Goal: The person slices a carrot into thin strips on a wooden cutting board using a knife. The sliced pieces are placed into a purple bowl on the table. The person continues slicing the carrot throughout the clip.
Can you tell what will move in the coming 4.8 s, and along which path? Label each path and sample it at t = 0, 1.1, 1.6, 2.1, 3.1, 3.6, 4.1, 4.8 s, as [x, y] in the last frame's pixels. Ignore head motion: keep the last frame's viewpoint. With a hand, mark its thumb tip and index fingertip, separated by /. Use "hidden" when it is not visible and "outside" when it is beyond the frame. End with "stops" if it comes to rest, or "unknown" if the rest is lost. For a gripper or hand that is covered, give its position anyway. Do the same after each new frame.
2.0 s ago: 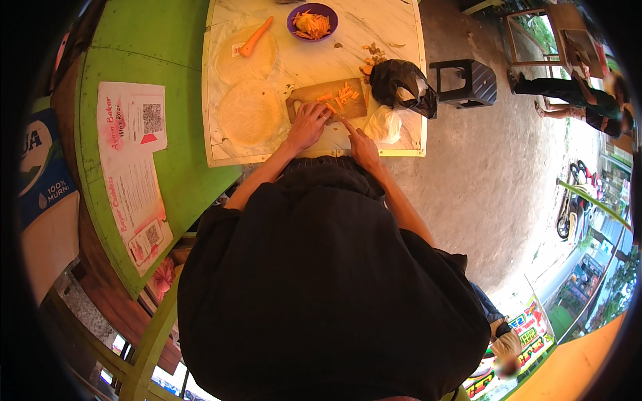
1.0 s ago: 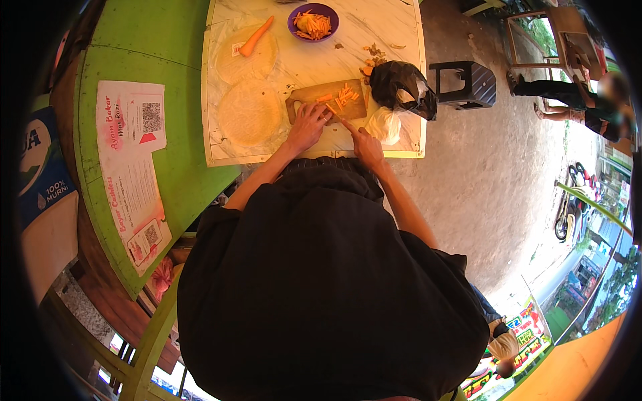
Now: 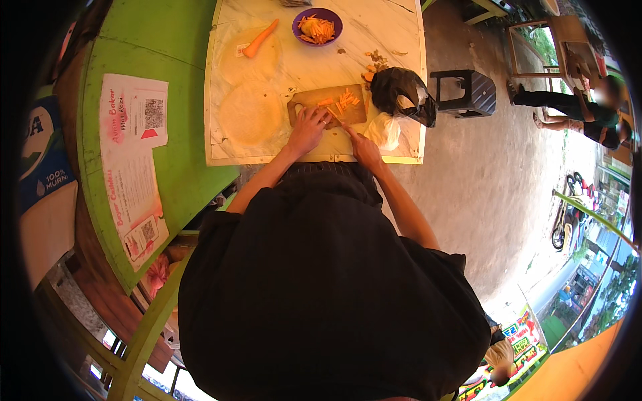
left hand: [319, 130]/[329, 115] [318, 129]/[326, 114] [319, 129]/[326, 113] [317, 129]/[325, 112] [315, 124]/[321, 114] [319, 117]/[316, 111] [319, 111]/[314, 109] [318, 110]/[316, 111]
right hand: [355, 142]/[344, 120] [353, 142]/[344, 121] [351, 144]/[342, 123] [353, 139]/[345, 121] [350, 140]/[345, 122] [348, 142]/[344, 123] [346, 141]/[342, 123] [341, 144]/[336, 125]

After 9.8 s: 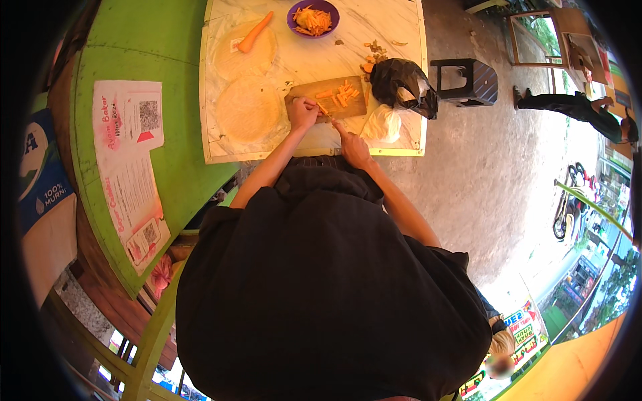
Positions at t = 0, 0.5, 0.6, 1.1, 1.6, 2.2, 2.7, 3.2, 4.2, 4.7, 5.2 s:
kitchen knife: [332, 119] [332, 118] [333, 117] [338, 116] [341, 116] [340, 116] [339, 116] [337, 116] [339, 119] [347, 114] [335, 125]
right hand: [344, 139]/[335, 118] [342, 135]/[335, 118] [342, 134]/[337, 117] [348, 133]/[340, 115] [350, 133]/[345, 115] [350, 132]/[343, 114] [350, 131]/[343, 113] [348, 134]/[342, 117] [347, 131]/[342, 117] [354, 126]/[347, 117] [342, 128]/[342, 142]

